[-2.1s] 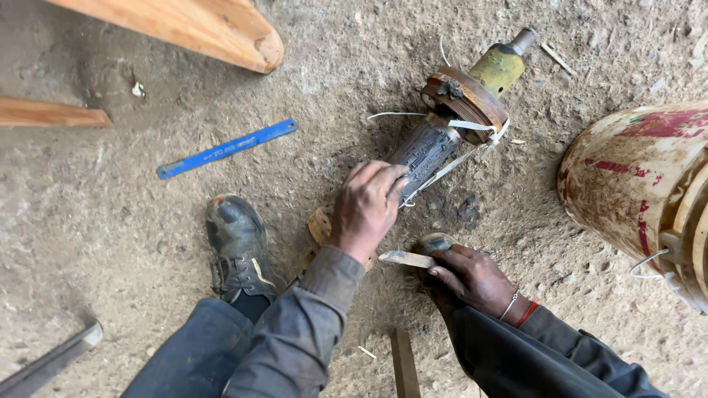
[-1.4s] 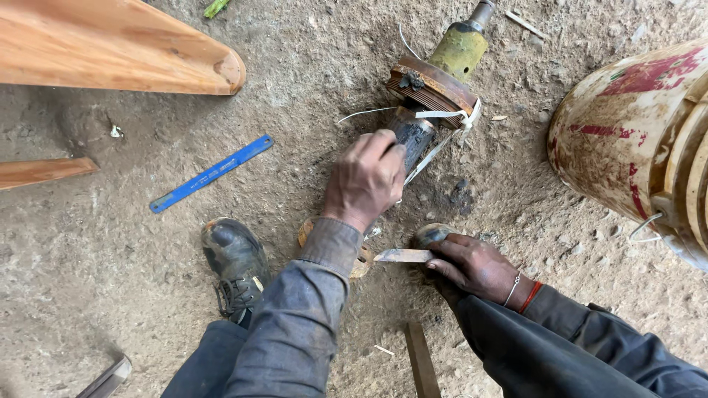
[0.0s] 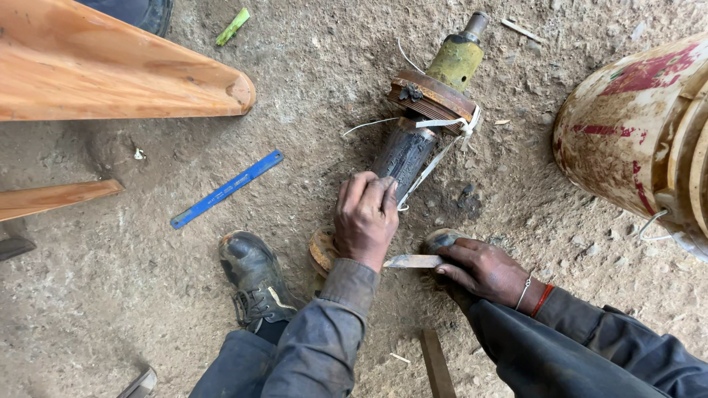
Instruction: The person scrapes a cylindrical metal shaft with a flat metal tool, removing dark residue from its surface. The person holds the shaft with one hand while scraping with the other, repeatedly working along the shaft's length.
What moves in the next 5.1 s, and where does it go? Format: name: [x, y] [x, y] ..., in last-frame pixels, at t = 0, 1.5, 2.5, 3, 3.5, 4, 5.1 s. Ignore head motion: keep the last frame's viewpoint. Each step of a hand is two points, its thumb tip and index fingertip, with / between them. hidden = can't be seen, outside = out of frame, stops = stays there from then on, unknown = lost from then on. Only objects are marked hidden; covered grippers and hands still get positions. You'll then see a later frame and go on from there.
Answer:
metal shaft with rusty flanges: [398, 166] [396, 176] [396, 176] [396, 176] [396, 176] [396, 176] [390, 180]
flat metal scraping knife: [438, 262] [438, 260] [441, 259] [442, 258] [442, 258] [442, 259] [399, 245]
left hand: [394, 185]/[385, 182] [382, 231]/[377, 198] [389, 244]/[379, 192] [388, 255]/[374, 203] [376, 248]/[364, 211] [360, 257]/[360, 229] [320, 218]/[309, 198]
right hand: [442, 272]/[436, 252] [441, 268]/[435, 249] [444, 268]/[440, 249] [444, 268]/[441, 248] [444, 268]/[440, 247] [444, 267]/[440, 247] [404, 252]/[409, 246]

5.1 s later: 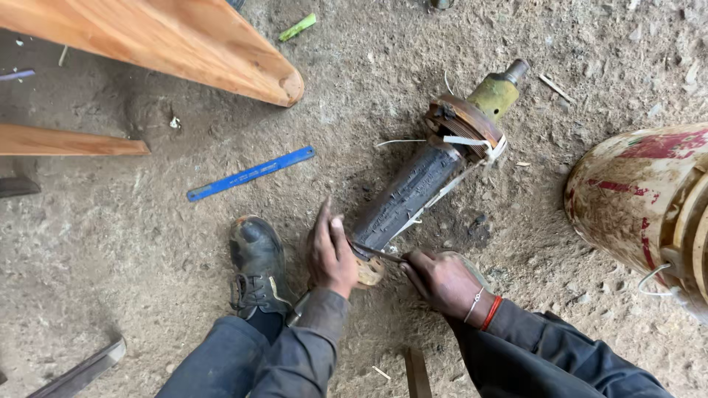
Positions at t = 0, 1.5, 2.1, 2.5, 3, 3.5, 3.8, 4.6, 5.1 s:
flat metal scraping knife: [403, 261] [452, 182] [432, 214] [457, 175] [448, 185] [417, 215] [461, 168] [453, 180] [446, 240]
left hand: [334, 219]/[325, 199] [330, 212]/[331, 200] [329, 213]/[330, 201] [329, 212]/[330, 202] [330, 213]/[331, 202] [330, 214]/[331, 203] [333, 213]/[334, 202] [339, 214]/[333, 201] [424, 250]/[413, 210]
right hand: [406, 268]/[411, 264] [453, 189]/[469, 208] [433, 218]/[449, 229] [460, 183]/[470, 201] [452, 192]/[466, 209] [417, 222]/[435, 236] [455, 178]/[471, 199] [461, 186]/[474, 191] [444, 254]/[444, 219]

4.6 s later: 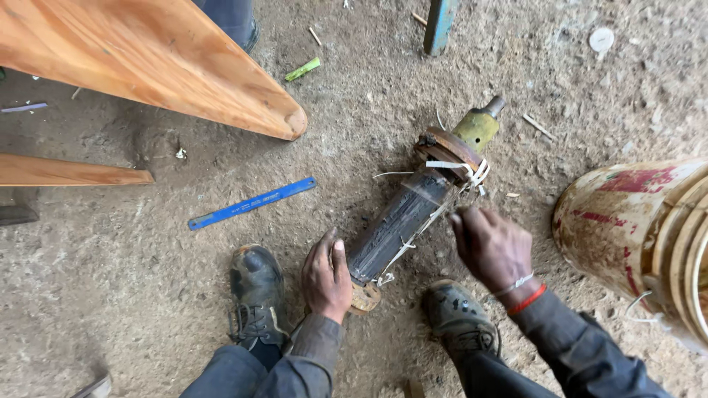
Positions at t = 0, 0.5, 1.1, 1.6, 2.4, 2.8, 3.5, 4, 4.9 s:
metal shaft with rusty flanges: [397, 227] [412, 229] [412, 229] [412, 229] [403, 232] [401, 233] [394, 239] [397, 236] [404, 235]
flat metal scraping knife: [448, 210] [444, 268] [482, 271] [488, 266] [459, 257] [441, 275] stops
left hand: [337, 242]/[331, 230] [423, 278]/[411, 239] [381, 262]/[377, 256] [451, 277]/[459, 239] [393, 261]/[379, 248] [371, 262]/[367, 252] [380, 260]/[377, 250] [384, 259]/[381, 248] [380, 261]/[378, 252]
right hand: [455, 215]/[468, 220] [441, 282]/[440, 248] [484, 285]/[486, 262] [464, 277]/[442, 277] [474, 269]/[465, 257] [470, 200]/[468, 183] [479, 203]/[470, 177] [510, 184]/[492, 160] [484, 219]/[477, 181]

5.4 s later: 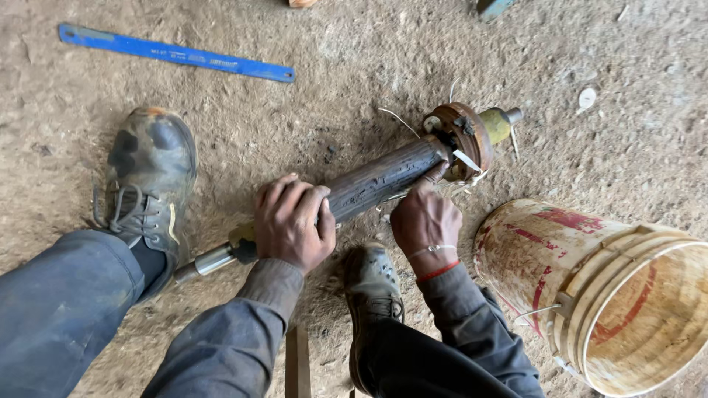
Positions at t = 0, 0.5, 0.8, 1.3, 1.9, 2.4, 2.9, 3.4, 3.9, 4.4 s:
left hand: [324, 201]/[322, 192] [327, 199]/[322, 191] [330, 202]/[327, 193] [322, 202]/[320, 192] [320, 202]/[319, 194] [320, 204]/[318, 196] [324, 201]/[321, 193] [316, 161]/[314, 155] [321, 147]/[318, 151] [315, 151]/[311, 153]
right hand: [417, 197]/[446, 165] [431, 179]/[428, 189] [427, 204]/[448, 160] [433, 184]/[430, 171] [414, 190]/[434, 162] [432, 186]/[443, 158] [409, 193]/[440, 163] [419, 185]/[429, 191] [393, 250]/[400, 251] [385, 243]/[389, 245]

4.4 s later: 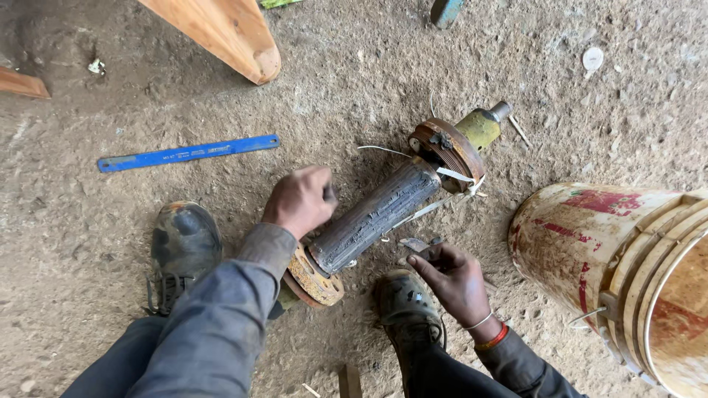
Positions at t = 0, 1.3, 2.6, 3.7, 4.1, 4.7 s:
left hand: [326, 193]/[323, 195] [327, 243]/[325, 236] [333, 239]/[331, 236] [335, 239]/[333, 236] [337, 241]/[336, 235] [322, 254]/[321, 222]
right hand: [415, 264]/[422, 265] [430, 195]/[432, 185] [422, 221]/[412, 195] [408, 214]/[402, 203] [377, 237]/[374, 227] [376, 258]/[363, 237]

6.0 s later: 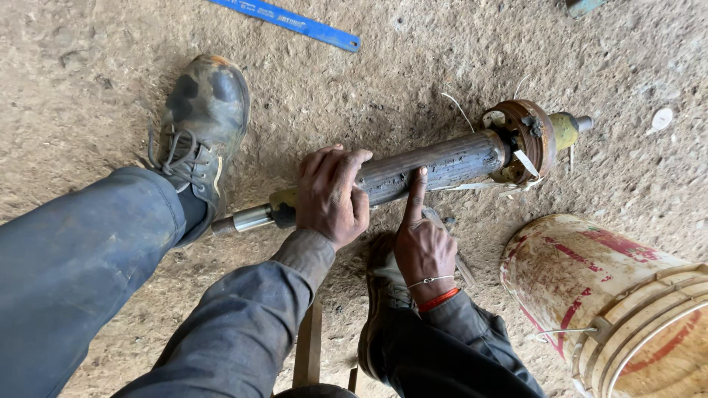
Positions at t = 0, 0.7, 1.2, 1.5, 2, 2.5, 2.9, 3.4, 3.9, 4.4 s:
metal shaft with rusty flanges: [409, 172] [414, 170] [413, 173] [411, 171] [408, 169] [411, 171] [413, 168] [411, 169] [395, 170] [383, 164]
flat metal scraping knife: [454, 252] [450, 244] [447, 239] [444, 239] [436, 231] stops
left hand: [352, 185]/[364, 154] [355, 182]/[368, 154] [353, 181]/[364, 156] [343, 179]/[355, 153] [332, 181]/[348, 148] [332, 181]/[349, 148] [332, 181]/[350, 149] [333, 181]/[350, 152] [320, 178]/[339, 147] [311, 166]/[327, 144]
right hand: [410, 223]/[433, 175] [421, 201]/[438, 164] [444, 245]/[455, 255] [434, 241]/[438, 236] [420, 233]/[424, 230] [452, 222]/[455, 208] [450, 217]/[457, 200] [457, 219]/[449, 213] [529, 302]/[517, 298] [562, 249]/[563, 251]

